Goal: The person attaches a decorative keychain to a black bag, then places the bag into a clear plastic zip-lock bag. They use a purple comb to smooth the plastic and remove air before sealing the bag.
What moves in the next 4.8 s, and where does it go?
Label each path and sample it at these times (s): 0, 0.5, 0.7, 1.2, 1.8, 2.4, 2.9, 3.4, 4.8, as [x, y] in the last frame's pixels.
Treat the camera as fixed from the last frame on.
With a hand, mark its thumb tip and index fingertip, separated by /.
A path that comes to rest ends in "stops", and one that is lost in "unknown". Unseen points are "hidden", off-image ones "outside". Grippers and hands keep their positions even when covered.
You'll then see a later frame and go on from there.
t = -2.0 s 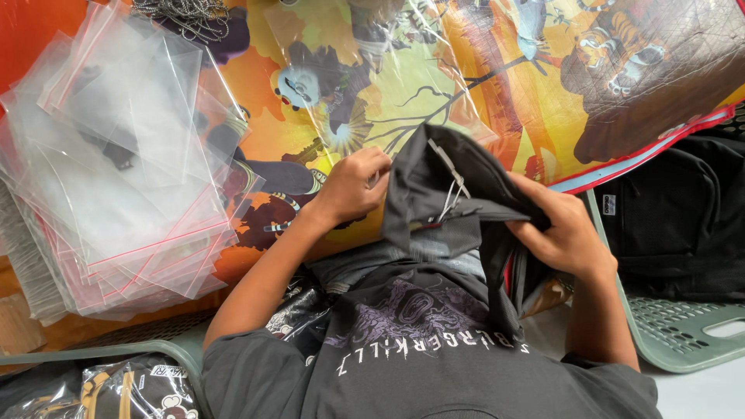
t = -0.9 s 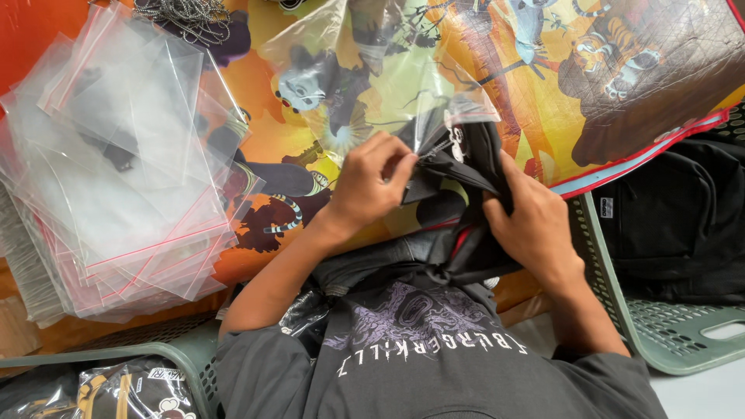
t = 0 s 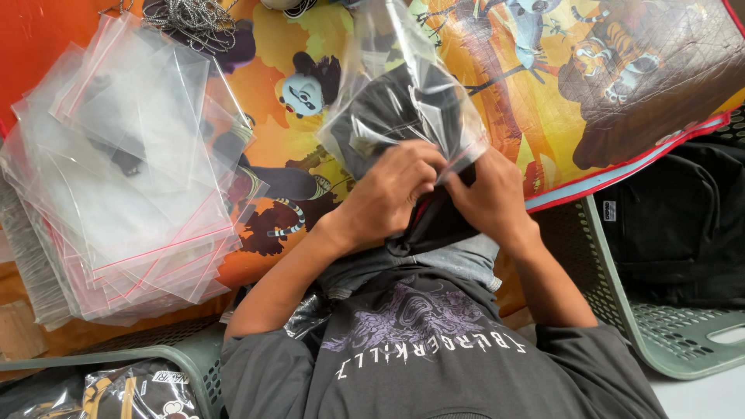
black fabric bag with skull keychain: [413, 151] [401, 151] [400, 148] [401, 147] [386, 123] [387, 103] [397, 102] [403, 89] [378, 94]
clear zip-lock bag with red seal: [398, 93] [389, 96] [390, 93] [389, 97] [373, 96] [381, 93] [396, 94] [403, 92] [380, 98]
left hand: [436, 180]/[431, 180] [423, 199]/[396, 165] [412, 205]/[390, 165] [411, 203]/[391, 171] [368, 217]/[371, 172] [382, 208]/[358, 169] [381, 204]/[351, 181] [383, 187]/[357, 175] [374, 169]/[375, 136]
right hand: [446, 171]/[467, 164] [465, 150]/[474, 105] [447, 166]/[467, 111] [475, 221]/[447, 122] [461, 156]/[461, 110] [452, 176]/[451, 102] [443, 188]/[451, 164] [468, 156]/[463, 145] [440, 175]/[436, 132]

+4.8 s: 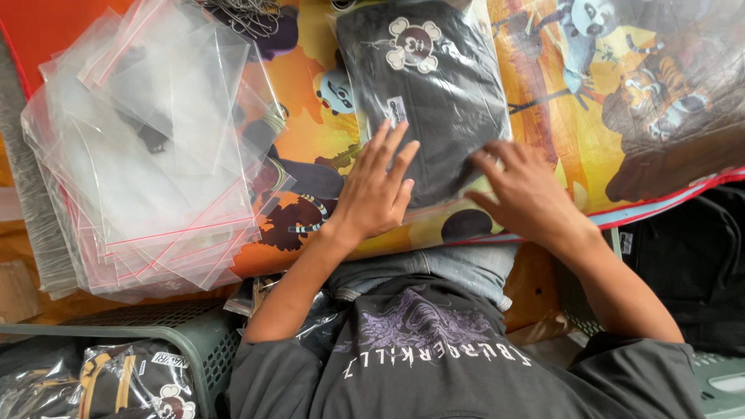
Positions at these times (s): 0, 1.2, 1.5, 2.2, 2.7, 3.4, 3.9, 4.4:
clear zip-lock bag with red seal: [424, 107] [426, 110] [426, 110] [429, 92] [428, 93] [427, 102] stops
CHIPIND logo sticker: hidden hidden hidden [468, 216] [436, 100] [447, 100] stops
left hand: [409, 178]/[415, 146] [364, 117]/[363, 100] [360, 113]/[360, 99] [424, 185]/[425, 182] [433, 193]/[432, 194] [417, 196]/[415, 185] [413, 200]/[411, 184] [413, 201]/[412, 184]

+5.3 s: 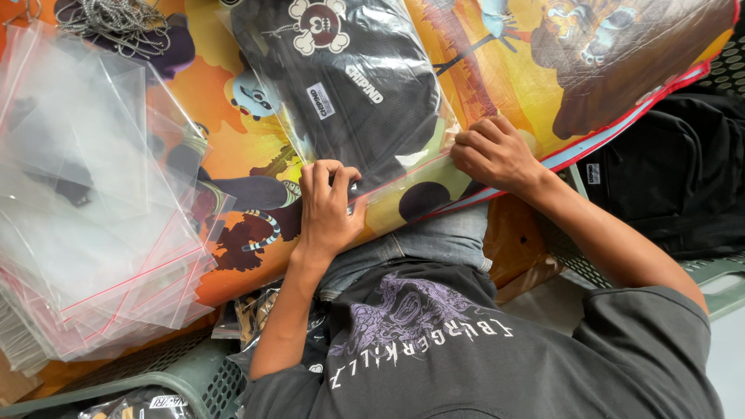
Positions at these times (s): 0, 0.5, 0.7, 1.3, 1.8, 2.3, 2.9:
right hand: [455, 150]/[455, 150] [451, 150]/[450, 152] [445, 154]/[445, 153] [437, 157]/[437, 157] [434, 158]/[430, 158] [428, 167]/[422, 167] [418, 172]/[414, 166]

